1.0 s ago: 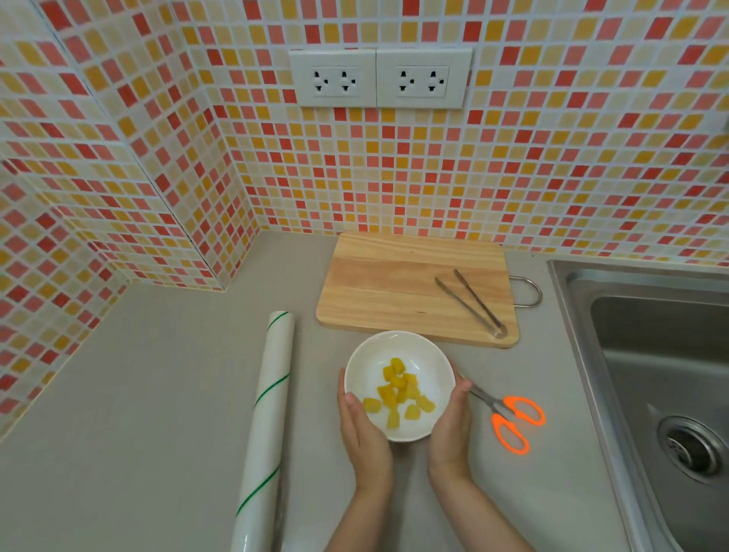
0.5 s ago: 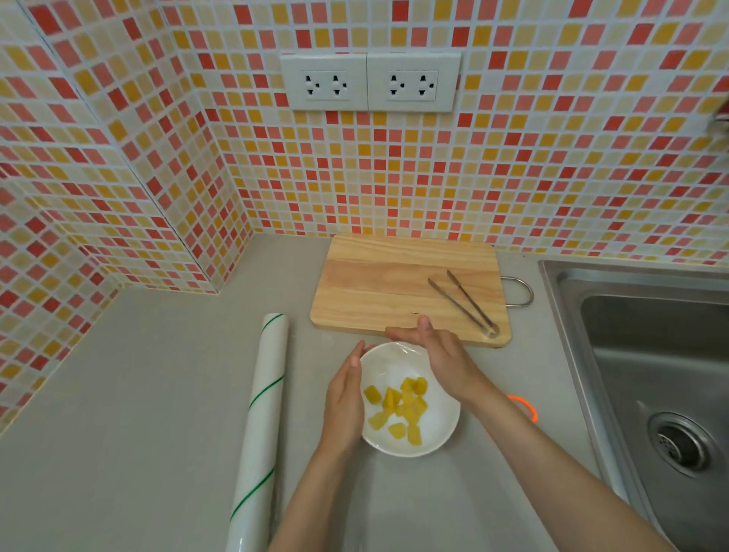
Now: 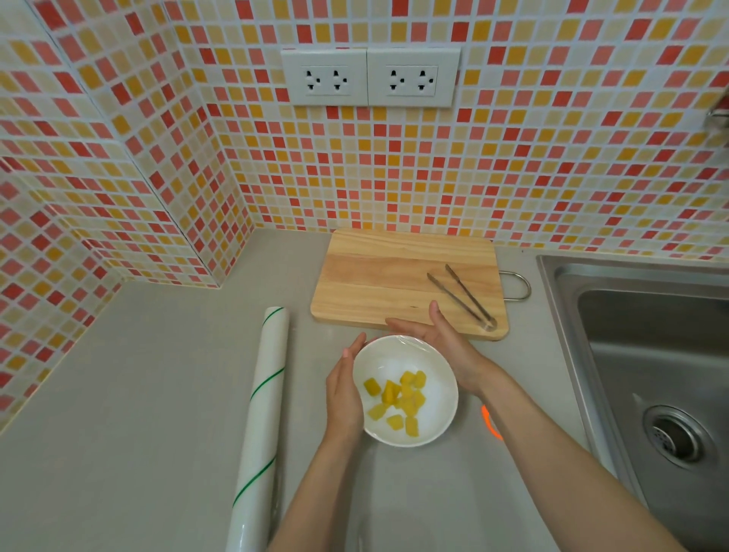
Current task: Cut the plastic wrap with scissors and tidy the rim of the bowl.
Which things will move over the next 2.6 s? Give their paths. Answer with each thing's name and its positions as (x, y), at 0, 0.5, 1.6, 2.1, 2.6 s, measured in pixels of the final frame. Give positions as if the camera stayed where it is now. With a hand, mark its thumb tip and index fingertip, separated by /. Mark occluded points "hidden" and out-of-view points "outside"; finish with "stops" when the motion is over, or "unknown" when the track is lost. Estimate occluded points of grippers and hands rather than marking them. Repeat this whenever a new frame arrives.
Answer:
white bowl of yellow fruit pieces: (404, 390) (401, 382) (395, 373) stops
right hand: (427, 303)/(384, 324) (474, 342)/(439, 331) (446, 336)/(421, 322) (442, 334)/(416, 327) (427, 330)/(415, 332)

